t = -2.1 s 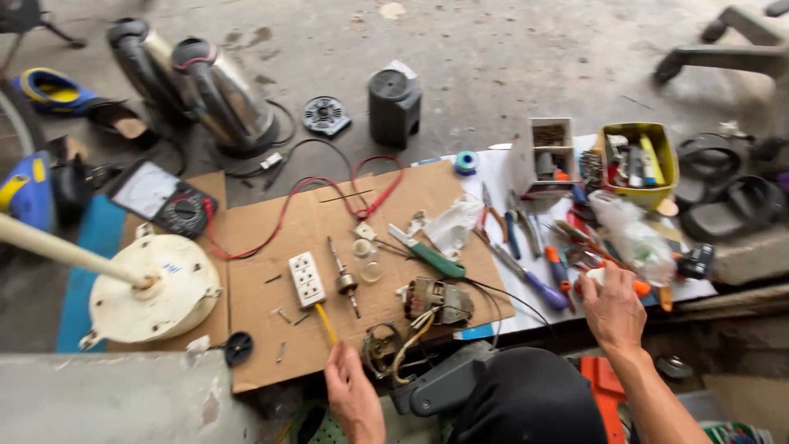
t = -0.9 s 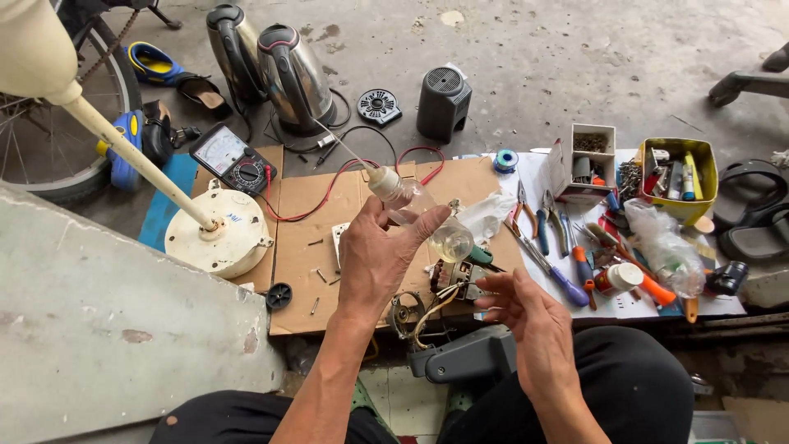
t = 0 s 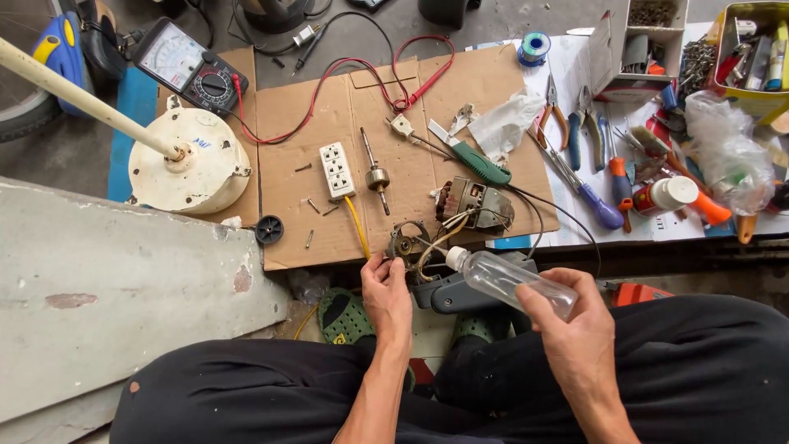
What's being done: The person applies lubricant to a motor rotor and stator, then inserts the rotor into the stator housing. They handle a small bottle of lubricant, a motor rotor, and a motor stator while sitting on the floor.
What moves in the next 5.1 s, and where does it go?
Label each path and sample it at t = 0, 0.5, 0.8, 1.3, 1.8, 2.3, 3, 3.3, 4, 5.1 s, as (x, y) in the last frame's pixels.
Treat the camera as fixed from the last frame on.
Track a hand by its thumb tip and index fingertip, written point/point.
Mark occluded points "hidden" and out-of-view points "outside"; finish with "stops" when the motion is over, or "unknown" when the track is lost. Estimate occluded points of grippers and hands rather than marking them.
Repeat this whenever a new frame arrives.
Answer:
clear plastic lubricant bottle: (508, 281) (490, 285) (483, 286) (481, 285) (480, 285) (477, 283) (476, 284) (478, 284) (475, 287) (477, 291)
right hand: (522, 287)/(539, 278) (495, 294)/(517, 283) (487, 294)/(510, 283) (482, 292)/(506, 282) (479, 291)/(504, 280) (477, 290)/(502, 279) (476, 291)/(501, 278) (476, 291)/(502, 279) (475, 294)/(500, 281) (478, 298)/(503, 286)

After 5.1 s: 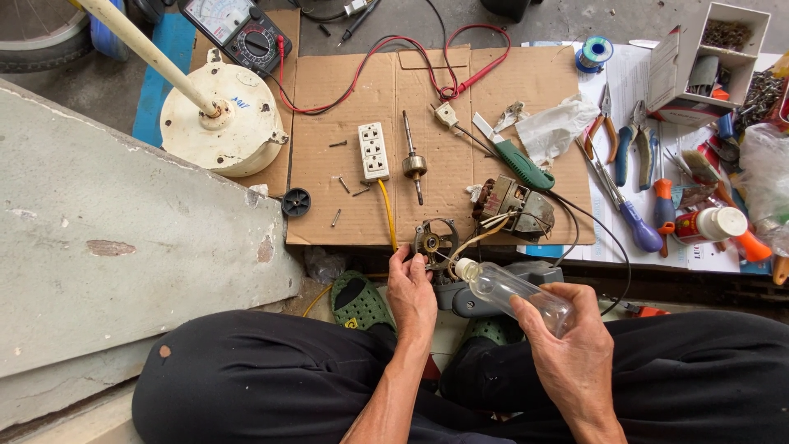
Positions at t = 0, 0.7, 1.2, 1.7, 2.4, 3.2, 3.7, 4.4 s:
clear plastic lubricant bottle: (513, 294) (518, 294) (518, 294) (519, 291) (515, 291) (514, 289) (525, 292) (475, 258)
left hand: (416, 257)/(411, 246) (412, 258)/(408, 246) (412, 259)/(408, 246) (412, 258)/(407, 246) (413, 257)/(409, 246) (414, 256)/(411, 246) (417, 258)/(410, 248) (480, 260)/(493, 253)
right hand: (516, 301)/(541, 293) (520, 302)/(545, 294) (520, 300)/(546, 294) (520, 298)/(546, 291) (516, 300)/(542, 291) (515, 298)/(541, 289) (535, 298)/(556, 296) (501, 278)/(507, 260)

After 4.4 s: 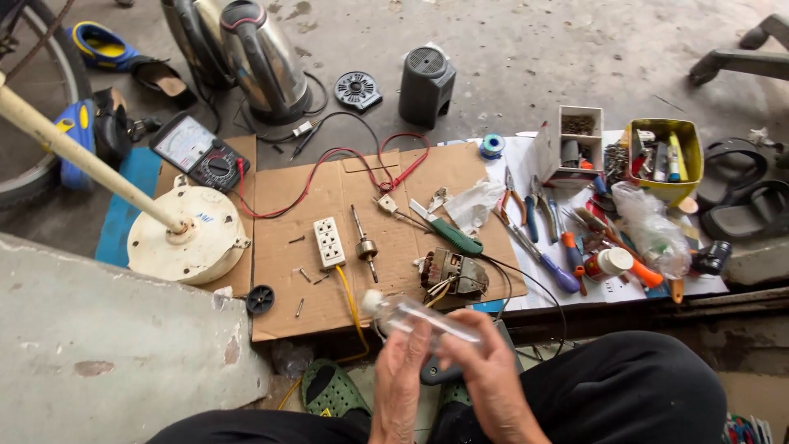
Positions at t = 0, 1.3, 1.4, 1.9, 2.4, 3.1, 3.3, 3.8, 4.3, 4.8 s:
clear plastic lubricant bottle: (422, 323) (370, 325) (373, 324) (396, 342) (397, 344) (422, 291) (425, 278) stops
motor stator with copper windings: (454, 274) (442, 272) (437, 271) (439, 274) (445, 279) stops
left hand: (421, 324)/(436, 316) (387, 318)/(375, 314) (391, 319)/(379, 314) (412, 362)/(383, 326) (401, 370)/(381, 333) (421, 300)/(405, 295) (425, 285)/(409, 272) (423, 277)/(410, 265) (423, 281)/(409, 269) (422, 287)/(410, 273)
right hand: (446, 337)/(450, 321) (428, 259)/(453, 270) (423, 258)/(454, 261) (442, 275)/(451, 257) (456, 282)/(456, 262) (459, 279)/(457, 259) stops

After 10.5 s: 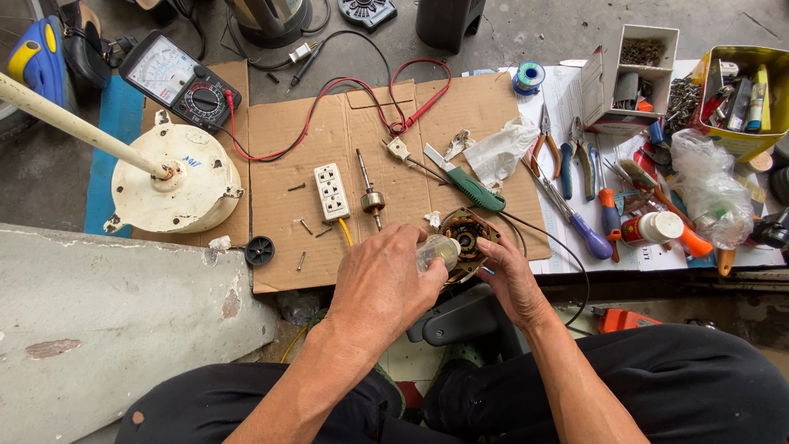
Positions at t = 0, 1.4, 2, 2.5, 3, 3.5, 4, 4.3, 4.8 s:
clear plastic lubricant bottle: (435, 254) (430, 253) (229, 133) (280, 139) (316, 162) (319, 289) (328, 290) stops
motor stator with copper windings: (466, 242) (466, 242) (463, 240) (462, 237) (452, 222) stops
left hand: (432, 264)/(422, 241) (427, 264)/(415, 242) (174, 185)/(235, 163) (310, 148)/(283, 136) (333, 175)/(311, 152) (326, 313)/(310, 281) (329, 310)/(317, 282) stops
right hand: (479, 242)/(479, 219) (480, 242)/(479, 219) (479, 242)/(469, 223) (474, 230)/(478, 217) (452, 212)/(477, 203) (453, 220)/(482, 205) stops

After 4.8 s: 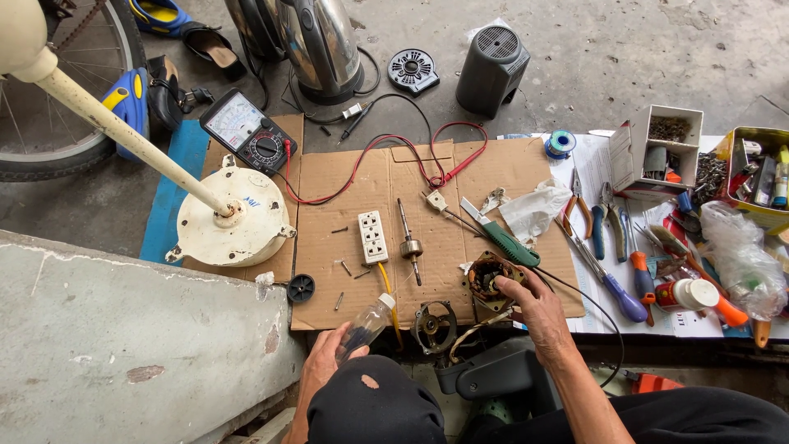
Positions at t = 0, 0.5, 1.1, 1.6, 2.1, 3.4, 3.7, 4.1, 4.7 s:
clear plastic lubricant bottle: (364, 328) (363, 328) (365, 331) (361, 326) (351, 274) (344, 265) stops
left hand: (364, 349)/(351, 323) (365, 349)/(350, 323) (367, 354)/(352, 324) (361, 348)/(347, 319) (352, 295)/(337, 266) (339, 282)/(334, 254) stops

